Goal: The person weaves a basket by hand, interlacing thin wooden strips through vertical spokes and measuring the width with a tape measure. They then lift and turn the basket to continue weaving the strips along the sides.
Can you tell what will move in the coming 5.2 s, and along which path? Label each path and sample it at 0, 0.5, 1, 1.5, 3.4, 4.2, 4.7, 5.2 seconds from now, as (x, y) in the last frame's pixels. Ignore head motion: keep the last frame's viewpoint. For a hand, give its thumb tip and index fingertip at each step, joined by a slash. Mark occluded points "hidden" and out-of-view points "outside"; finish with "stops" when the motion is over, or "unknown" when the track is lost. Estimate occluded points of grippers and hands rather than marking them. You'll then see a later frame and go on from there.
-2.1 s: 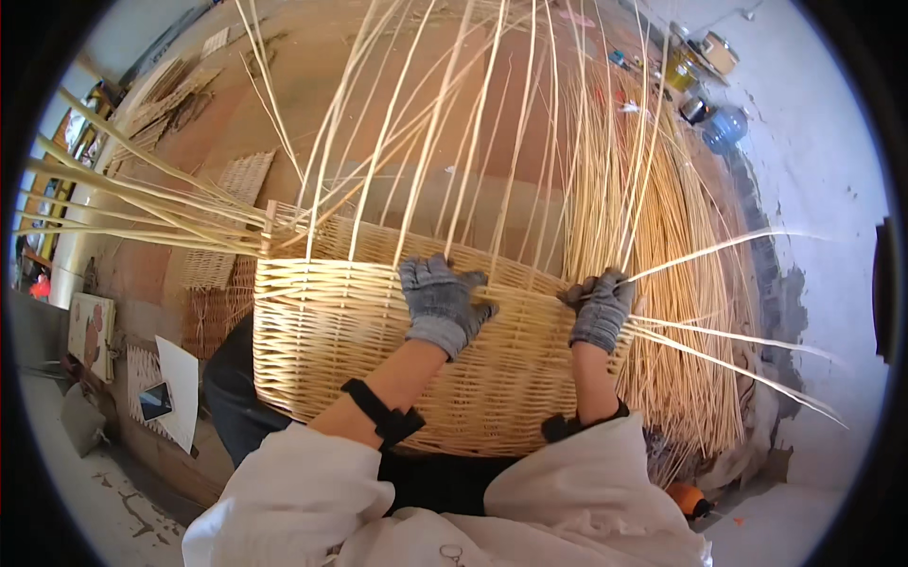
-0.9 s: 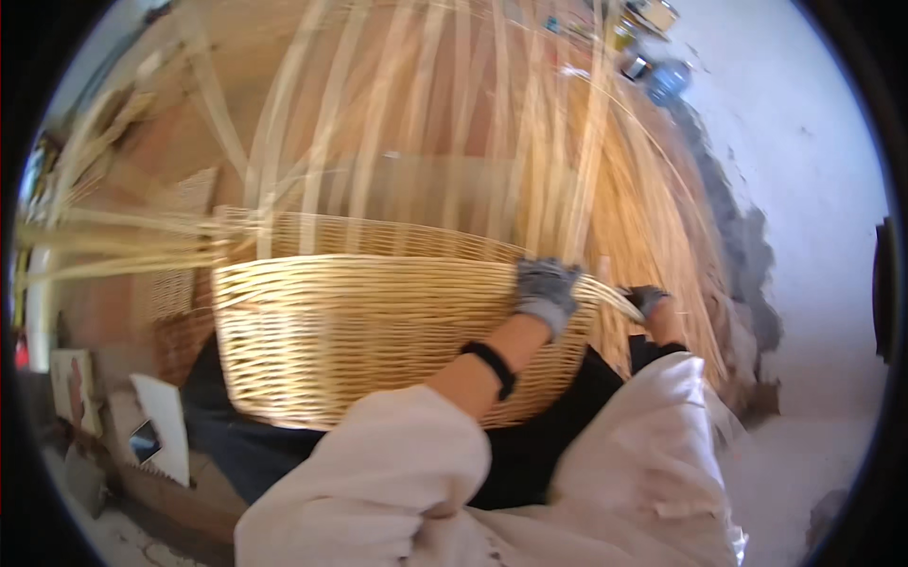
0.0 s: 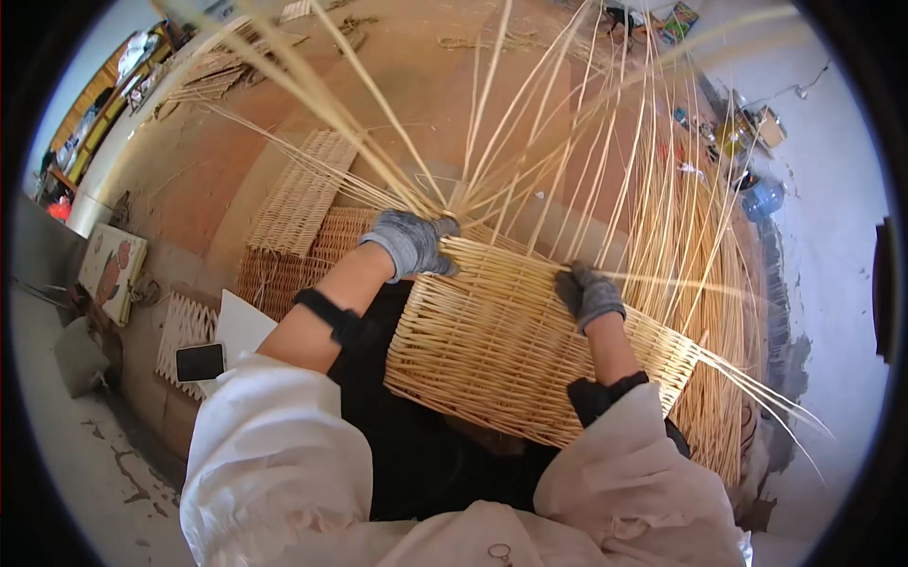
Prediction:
woven wicker basket: (518, 347) (536, 353) (536, 351) (547, 351) (530, 345) (517, 342) (517, 335) (512, 341)
thin wicker strip: (631, 278) (552, 195) (655, 307) (698, 312) (747, 380) hidden hidden hidden
thin wicker strip: hidden hidden hidden hidden hidden (538, 121) (630, 264) (644, 272)
left hand: (453, 272)/(445, 234) (530, 300)/(508, 256) (562, 277)/(543, 239) (563, 261)/(528, 248) (660, 354)/(664, 324) (463, 246)/(451, 225) (470, 245)/(453, 227) (438, 238)/(417, 238)
right hand: (572, 259)/(567, 258) (553, 205)/(556, 198) (614, 292)/(613, 287) (656, 287)/(655, 286) (711, 360)/(713, 357) (445, 160)/(449, 159) (560, 236)/(554, 235) (587, 254)/(582, 247)

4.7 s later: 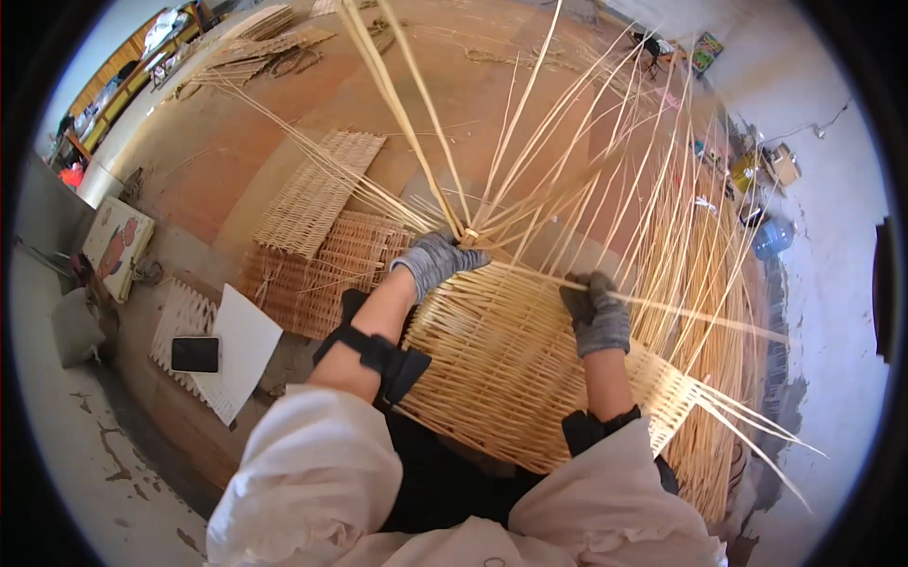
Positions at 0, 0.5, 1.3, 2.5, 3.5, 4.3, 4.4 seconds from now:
woven wicker basket: (525, 361) (518, 366) (542, 372) (564, 383) (562, 384) (564, 373) (581, 366)
thin wicker strip: (645, 302) (657, 311) (689, 346) (735, 328) (719, 411) (720, 404) (759, 294)
left hand: (489, 266)/(472, 245) (456, 254)/(434, 251) (545, 271)/(532, 256) (616, 322)/(573, 292) (671, 406)/(668, 371) (683, 333)/(679, 328) (701, 325)/(691, 319)
right hand: (579, 266)/(573, 265) (604, 288)/(599, 280) (616, 307)/(615, 303) (687, 329)/(689, 323) (702, 395)/(696, 391) (675, 375)/(676, 361) (677, 376)/(681, 363)

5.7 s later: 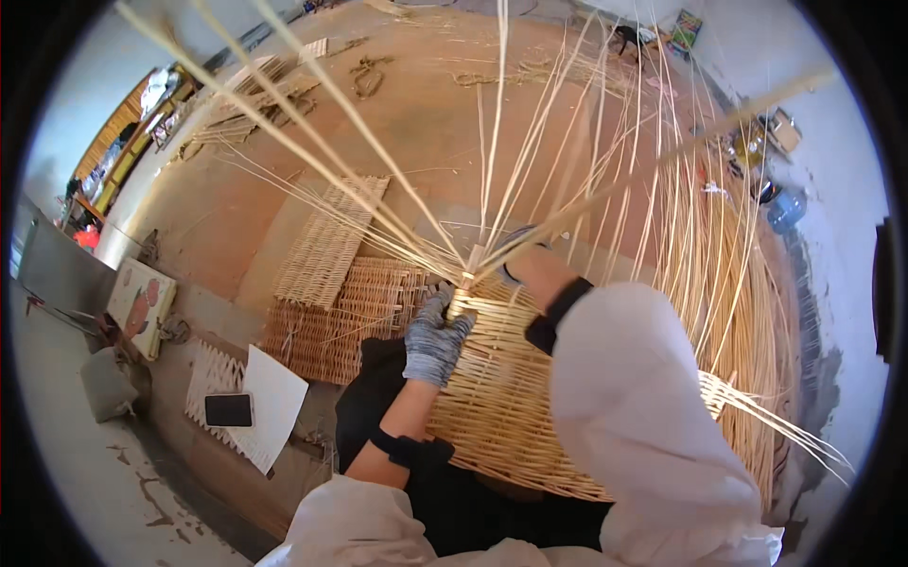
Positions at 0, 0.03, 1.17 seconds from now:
woven wicker basket: (518, 394) (512, 393) (565, 403)
thin wicker strip: (575, 163) (563, 147) (637, 314)
left hand: (468, 315)/(452, 292) (467, 315)/(451, 293) (490, 310)/(490, 297)
right hand: (508, 264)/(509, 262) (505, 261)/(507, 259) (599, 305)/(593, 314)

